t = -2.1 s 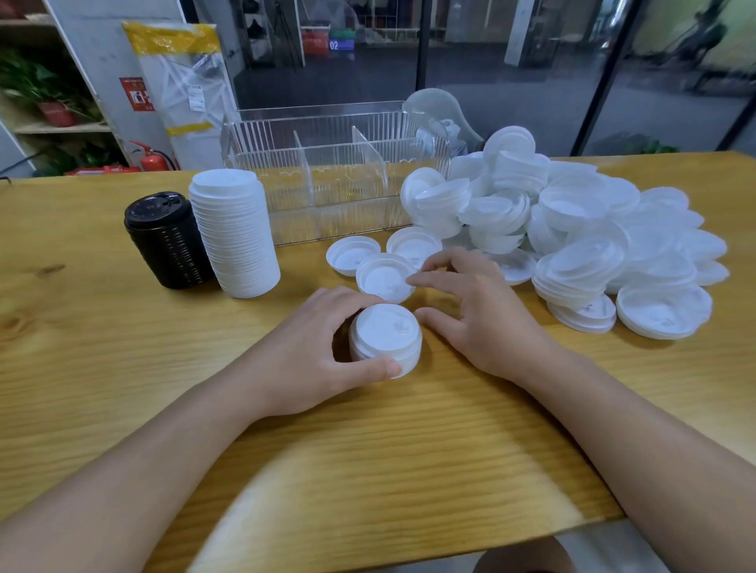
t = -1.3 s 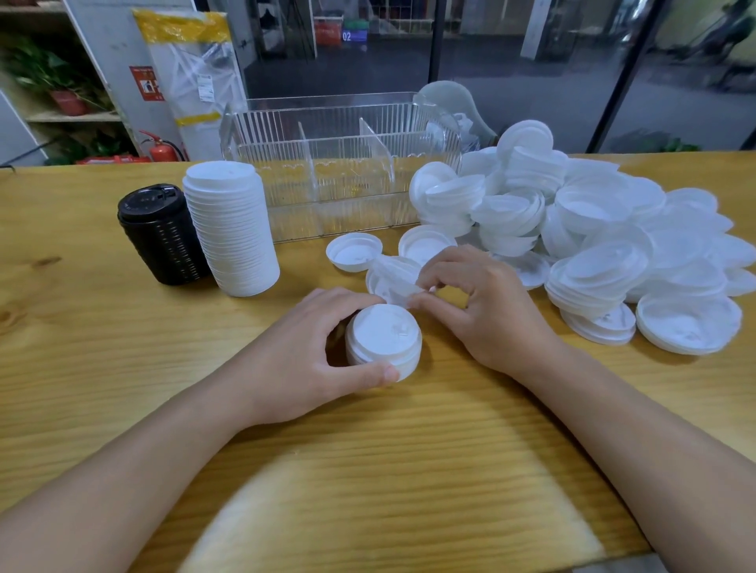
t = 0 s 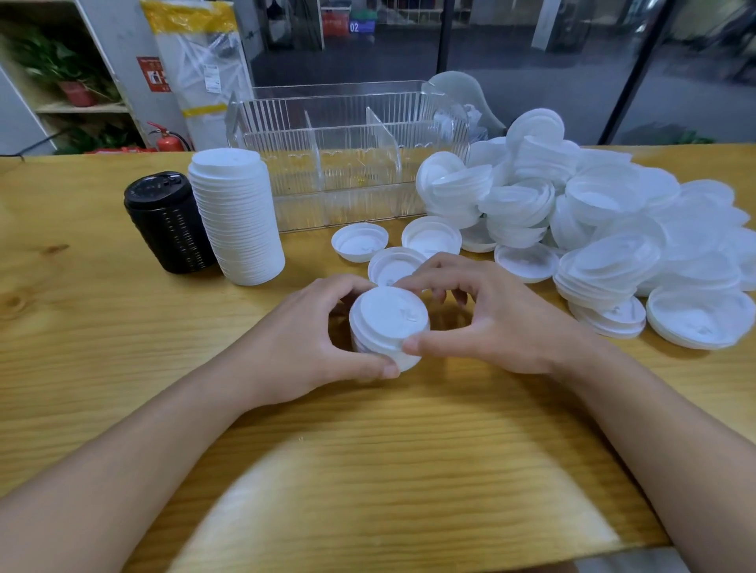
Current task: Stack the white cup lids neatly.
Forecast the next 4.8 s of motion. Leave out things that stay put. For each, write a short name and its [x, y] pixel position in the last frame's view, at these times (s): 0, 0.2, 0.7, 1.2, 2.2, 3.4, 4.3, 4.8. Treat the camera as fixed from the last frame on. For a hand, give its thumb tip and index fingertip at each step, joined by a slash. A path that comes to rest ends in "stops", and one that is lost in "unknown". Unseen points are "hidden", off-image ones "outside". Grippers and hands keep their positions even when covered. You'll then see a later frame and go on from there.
short stack of white lids: [385, 345] [385, 346] [385, 336] [388, 335] [381, 333] [386, 327] stops
white cup lid: [396, 266] [396, 266] [396, 266] [403, 267] [421, 281] [388, 307] stops
white cup lid: [431, 236] [431, 236] [431, 236] [431, 236] [431, 236] [431, 236] [427, 260] [433, 266]
left hand: [396, 375]/[388, 300] [397, 376]/[389, 298] [404, 381]/[391, 280] [405, 365]/[400, 297] [392, 366]/[384, 293] [411, 349]/[392, 268] [402, 344]/[397, 286] [403, 347]/[394, 284]
right hand: [408, 345]/[394, 301] [407, 345]/[387, 299] [410, 315]/[402, 283] [417, 288]/[424, 291] [417, 311]/[429, 247] [413, 282]/[415, 255] [425, 275]/[444, 278] [444, 262]/[455, 246]

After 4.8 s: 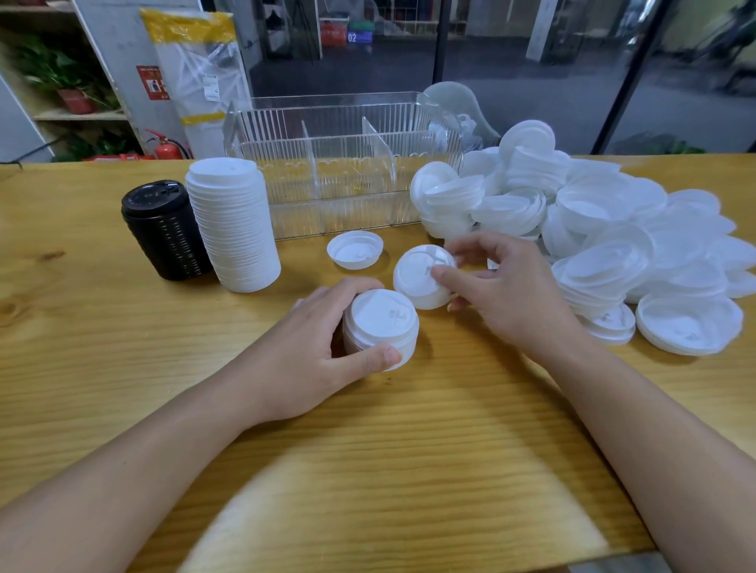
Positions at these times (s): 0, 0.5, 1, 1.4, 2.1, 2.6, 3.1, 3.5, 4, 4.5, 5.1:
short stack of white lids: [380, 332] [379, 329] [381, 330] [376, 333] [380, 328] [367, 319] [368, 320] [369, 321] [370, 321] [371, 331] [366, 317]
white cup lid: [425, 274] [439, 282] [441, 267] [384, 309] [379, 308] [369, 298] [370, 300] [373, 301] [373, 301] hidden hidden
white cup lid: hidden hidden [427, 295] [427, 295] [427, 295] [430, 280] [431, 295] [432, 293] [434, 268] [380, 300] [364, 295]
left hand: [397, 353]/[388, 291] [396, 351]/[384, 283] [395, 357]/[379, 295] [405, 359]/[382, 294] [399, 371]/[373, 279] [386, 330]/[371, 272] [387, 334]/[376, 278] [389, 334]/[376, 280] [386, 341]/[365, 285] [397, 356]/[375, 289] [382, 336]/[368, 280]
right hand: [437, 269]/[448, 254] [431, 301]/[437, 242] [435, 287]/[443, 234] [377, 334]/[380, 284] [409, 300]/[409, 257] [428, 291]/[436, 298] [438, 251]/[444, 281] [409, 304]/[440, 262] [421, 280]/[453, 241] [386, 327]/[390, 253] [409, 263]/[393, 242]

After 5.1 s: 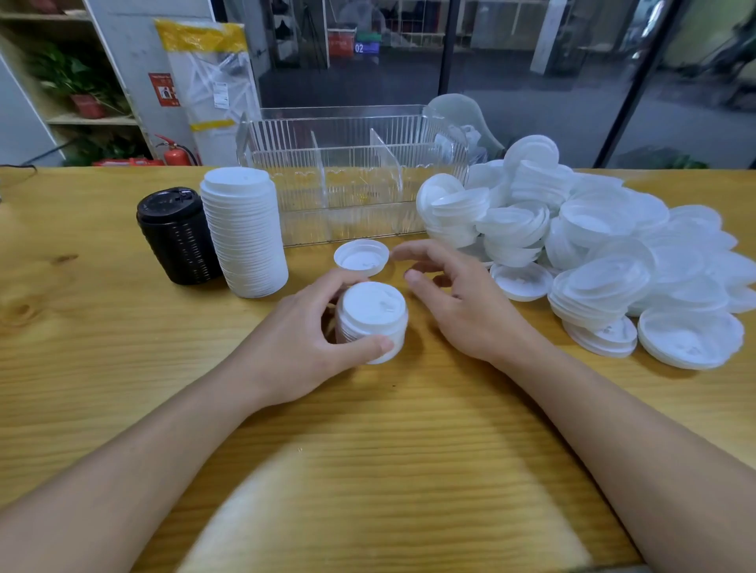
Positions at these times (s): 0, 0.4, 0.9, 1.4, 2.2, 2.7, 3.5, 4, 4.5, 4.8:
short stack of white lids: [372, 325] [353, 313] [354, 314] [354, 315] [365, 328] [372, 321] stops
white cup lid: [373, 304] [352, 291] [351, 292] [353, 293] hidden hidden hidden hidden hidden hidden
white cup lid: [361, 256] [367, 257] [410, 290] [411, 299] [370, 302] [374, 301] stops
white cup lid: hidden hidden hidden hidden hidden [462, 202] [428, 243] [416, 270] [419, 270] [411, 261]
left hand: [387, 344]/[375, 288] [374, 327]/[354, 284] [375, 328]/[354, 283] [375, 333]/[357, 282] [386, 357]/[368, 290] [416, 359]/[393, 269] [406, 329]/[392, 278] [407, 340]/[394, 268] [398, 331]/[394, 277] [400, 333]/[396, 276]
right hand: [415, 273]/[399, 252] [394, 281]/[381, 245] [422, 272]/[421, 268] [401, 317]/[412, 267] [381, 327]/[375, 264] [412, 271]/[414, 228] [439, 259]/[434, 256] [432, 270]/[434, 274] [450, 235]/[436, 246] [416, 265]/[433, 241]

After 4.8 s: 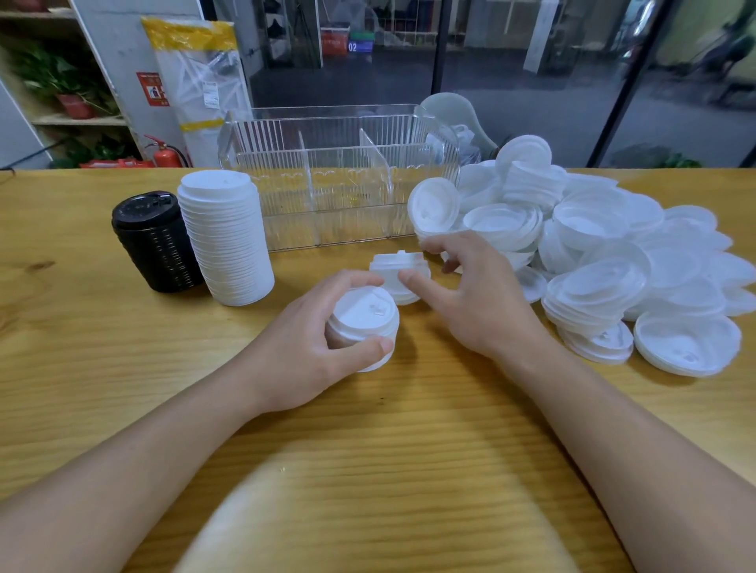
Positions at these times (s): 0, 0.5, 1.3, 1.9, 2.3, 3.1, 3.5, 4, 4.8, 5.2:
white cup lid: [399, 267] [396, 259] [368, 301] [371, 303] [372, 303] [365, 300] [360, 296] hidden hidden hidden
white cup lid: hidden hidden [401, 279] [401, 279] [401, 273] [413, 288] [421, 294] [380, 284] [367, 294] [367, 295]
left hand: [388, 343]/[384, 283] [387, 344]/[372, 289] [393, 361]/[357, 249] [388, 332]/[378, 281] [383, 326]/[373, 283] [385, 327]/[371, 286] [386, 333]/[366, 268] [383, 345]/[362, 281] [386, 348]/[363, 274] [381, 337]/[367, 280]
right hand: [405, 271]/[423, 246] [378, 253]/[412, 245] [383, 322]/[377, 259] [414, 305]/[415, 267] [416, 294]/[420, 289] [415, 264]/[404, 260] [419, 316]/[419, 252] [389, 292]/[387, 241] [460, 286]/[423, 258] [427, 294]/[424, 295]

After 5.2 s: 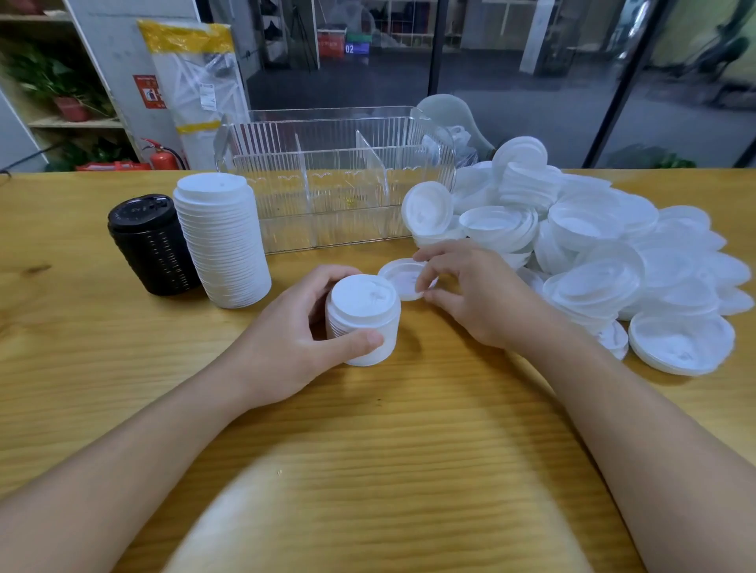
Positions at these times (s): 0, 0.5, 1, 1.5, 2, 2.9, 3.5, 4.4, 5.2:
white cup lid: [405, 279] [405, 290] [404, 275] [360, 292] [362, 296] [368, 290] [364, 291] hidden hidden
white cup lid: hidden hidden hidden hidden hidden [428, 248] [408, 290] [364, 283] [363, 290]
right hand: [423, 295]/[421, 296] [425, 257]/[414, 262] [389, 291]/[419, 236] [381, 316]/[371, 250] [384, 320]/[370, 256] [432, 278]/[431, 258] [438, 279]/[440, 285] [370, 302]/[372, 251] [368, 317]/[374, 265]

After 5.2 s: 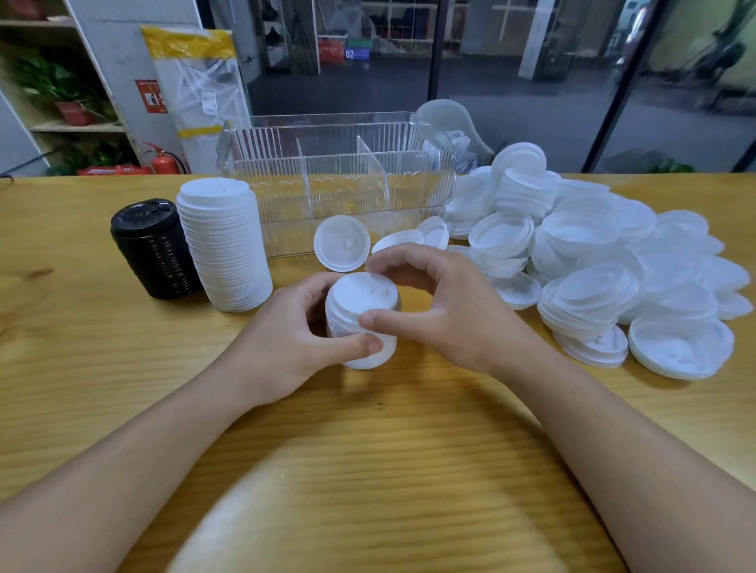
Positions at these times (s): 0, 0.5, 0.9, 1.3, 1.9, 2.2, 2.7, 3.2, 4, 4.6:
white cup lid: [397, 241] [397, 241] [397, 241] [398, 244] [406, 268] [411, 286] [416, 283] [366, 287] stops
left hand: [373, 348]/[365, 291] [374, 351]/[366, 291] [387, 348]/[357, 264] [395, 317]/[375, 269] [382, 302]/[363, 266] [385, 310]/[364, 270] [378, 334]/[357, 278] [388, 341]/[359, 280] [384, 344]/[361, 282] [385, 345]/[356, 269]
right hand: [369, 321]/[375, 270] [366, 322]/[376, 269] [395, 270]/[394, 240] [396, 287]/[400, 241] [433, 262]/[436, 251] [447, 258]/[452, 269] [417, 296]/[418, 250] [367, 303]/[371, 258] [364, 312]/[372, 269] [358, 315]/[370, 267]

